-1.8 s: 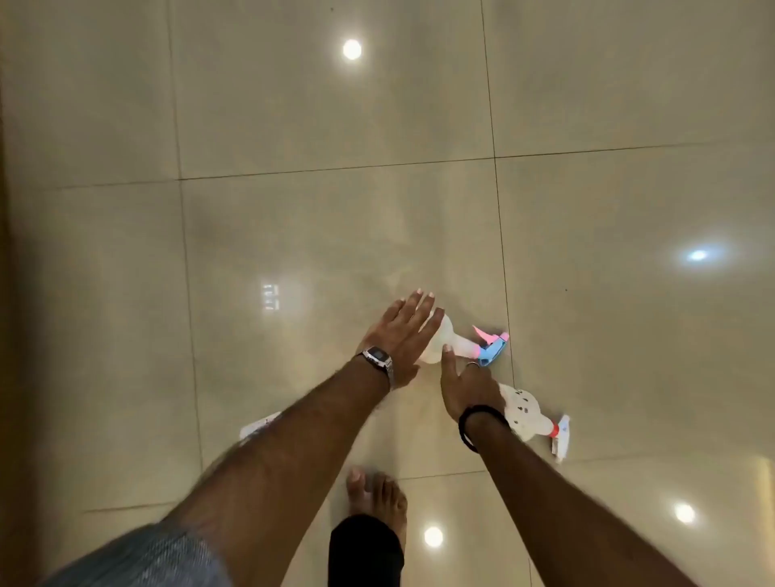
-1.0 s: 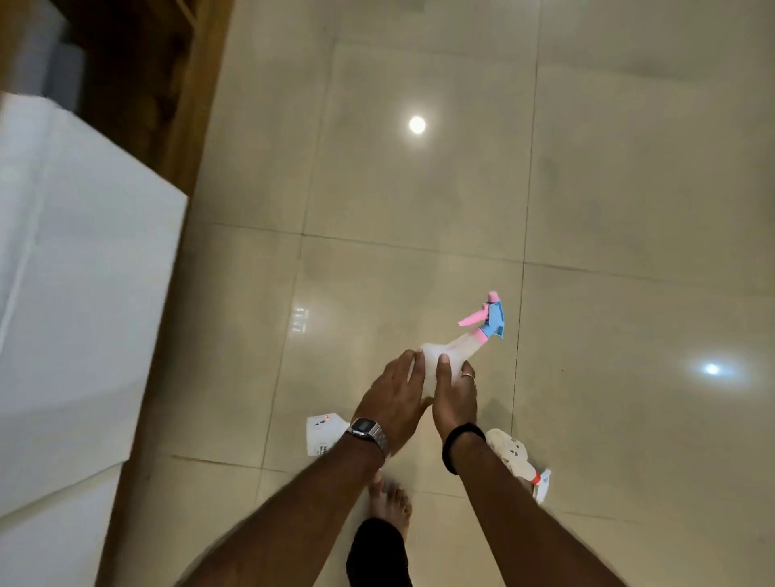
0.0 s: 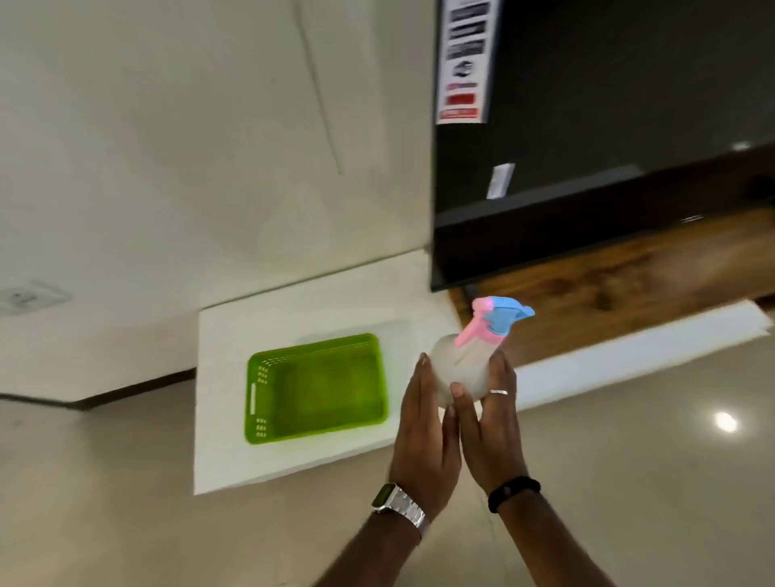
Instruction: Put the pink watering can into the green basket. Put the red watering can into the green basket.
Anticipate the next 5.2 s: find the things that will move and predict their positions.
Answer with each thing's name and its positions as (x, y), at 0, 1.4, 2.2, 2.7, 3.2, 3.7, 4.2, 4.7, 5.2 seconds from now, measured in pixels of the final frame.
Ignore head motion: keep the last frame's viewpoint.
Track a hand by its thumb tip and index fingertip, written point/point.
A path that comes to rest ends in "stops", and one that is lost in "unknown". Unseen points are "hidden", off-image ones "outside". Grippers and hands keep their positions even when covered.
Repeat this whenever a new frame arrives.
spray bottle with pink and blue trigger: (469, 355) (274, 387) stops
left hand: (449, 401)/(423, 358) (254, 440)/(239, 414) (363, 577)/(343, 538) outside outside outside outside outside outside
right hand: (458, 385)/(482, 348) (260, 407)/(279, 371) outside/(451, 545) outside outside outside outside outside outside

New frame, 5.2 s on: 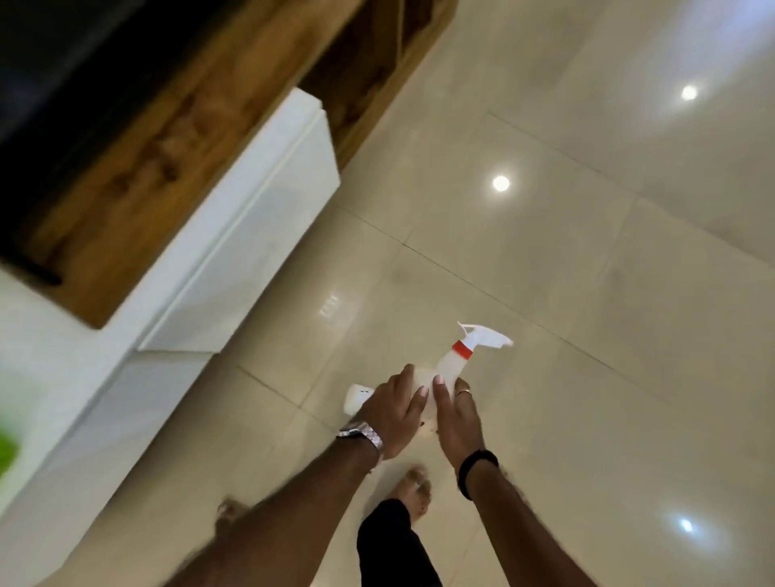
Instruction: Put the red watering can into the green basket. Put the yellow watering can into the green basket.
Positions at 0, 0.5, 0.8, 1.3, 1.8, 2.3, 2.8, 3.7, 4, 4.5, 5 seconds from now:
spray bottle with red collar: (441, 378) (102, 383) outside outside outside stops
spray bottle with yellow trigger: (360, 399) (360, 399) (360, 399) (360, 399) (360, 399) (360, 399) (360, 399) (382, 408) (380, 409) (393, 388) (345, 329)
left hand: (423, 387)/(410, 363) (30, 426)/(36, 397) outside outside outside outside (214, 468)/(221, 439) (387, 393)/(385, 378) (385, 395)/(378, 385) (389, 379)/(387, 367) (321, 347)/(318, 321)
right hand: (440, 374)/(430, 380) (38, 414)/(59, 395) outside outside outside outside (242, 474)/(257, 440) (386, 409)/(376, 415) (385, 398)/(362, 396) (391, 381)/(379, 383) (335, 345)/(336, 338)

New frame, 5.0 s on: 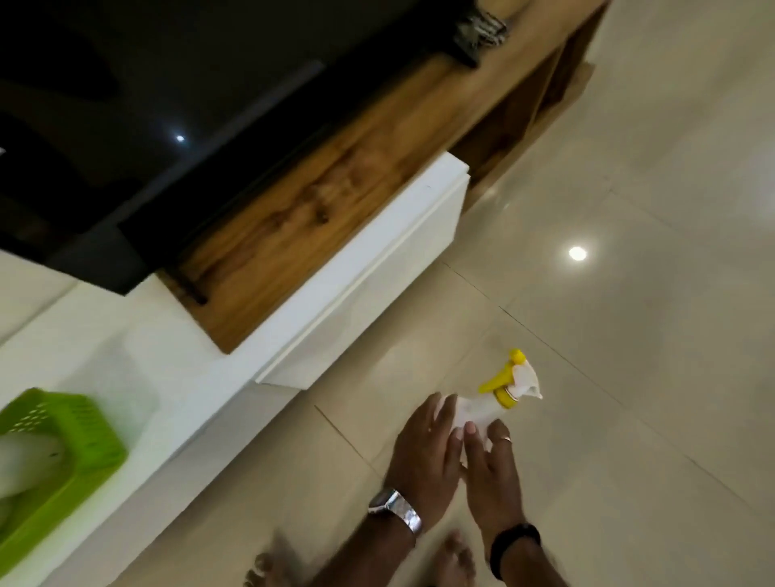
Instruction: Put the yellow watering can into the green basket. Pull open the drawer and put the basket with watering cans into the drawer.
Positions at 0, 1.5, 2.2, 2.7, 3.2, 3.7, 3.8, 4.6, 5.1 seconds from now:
spray bottle with yellow trigger: (478, 409) (39, 465) (30, 476) stops
white drawer: (182, 478) (182, 478) (182, 478) (182, 478) (195, 490) (192, 500) (192, 513) outside outside
left hand: (458, 429)/(451, 395) (16, 527)/(11, 482) outside outside outside outside outside outside outside
right hand: (469, 427)/(467, 417) (59, 488)/(74, 451) (124, 536)/(135, 478) (155, 520)/(185, 471) (167, 530)/(159, 496) (182, 564)/(182, 517) (189, 580)/(189, 530) outside (104, 459)/(116, 445)

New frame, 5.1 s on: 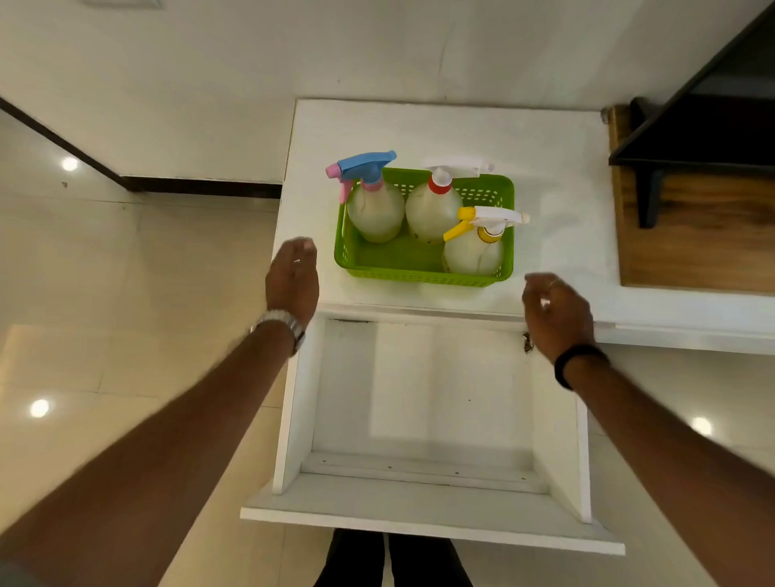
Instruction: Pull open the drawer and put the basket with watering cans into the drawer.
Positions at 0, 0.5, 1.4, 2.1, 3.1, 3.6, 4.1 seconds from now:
spray bottle with pink and blue trigger: (374, 202) (374, 203) (345, 383) (350, 409) (329, 412) (329, 412) (335, 360)
spray bottle with red collar: (435, 205) (435, 205) (399, 383) (394, 412) (373, 414) (373, 414) (377, 360)
spray bottle with yellow trigger: (477, 246) (479, 246) (441, 422) (425, 447) (400, 448) (400, 448) (403, 391)
green plastic basket: (425, 229) (428, 230) (393, 404) (388, 428) (365, 430) (365, 430) (370, 376)
white drawer: (430, 424) (430, 424) (430, 424) (430, 424) (430, 424) (432, 401) (435, 379)
left hand: (311, 244)/(318, 244) (336, 220)/(353, 224) (317, 404)/(335, 399) (320, 408)/(331, 425) (302, 547)/(325, 548) unknown
right hand: (530, 286)/(525, 279) (514, 227)/(500, 239) (466, 419)/(454, 404) (446, 436)/(440, 427) (517, 487)/(506, 476) unknown

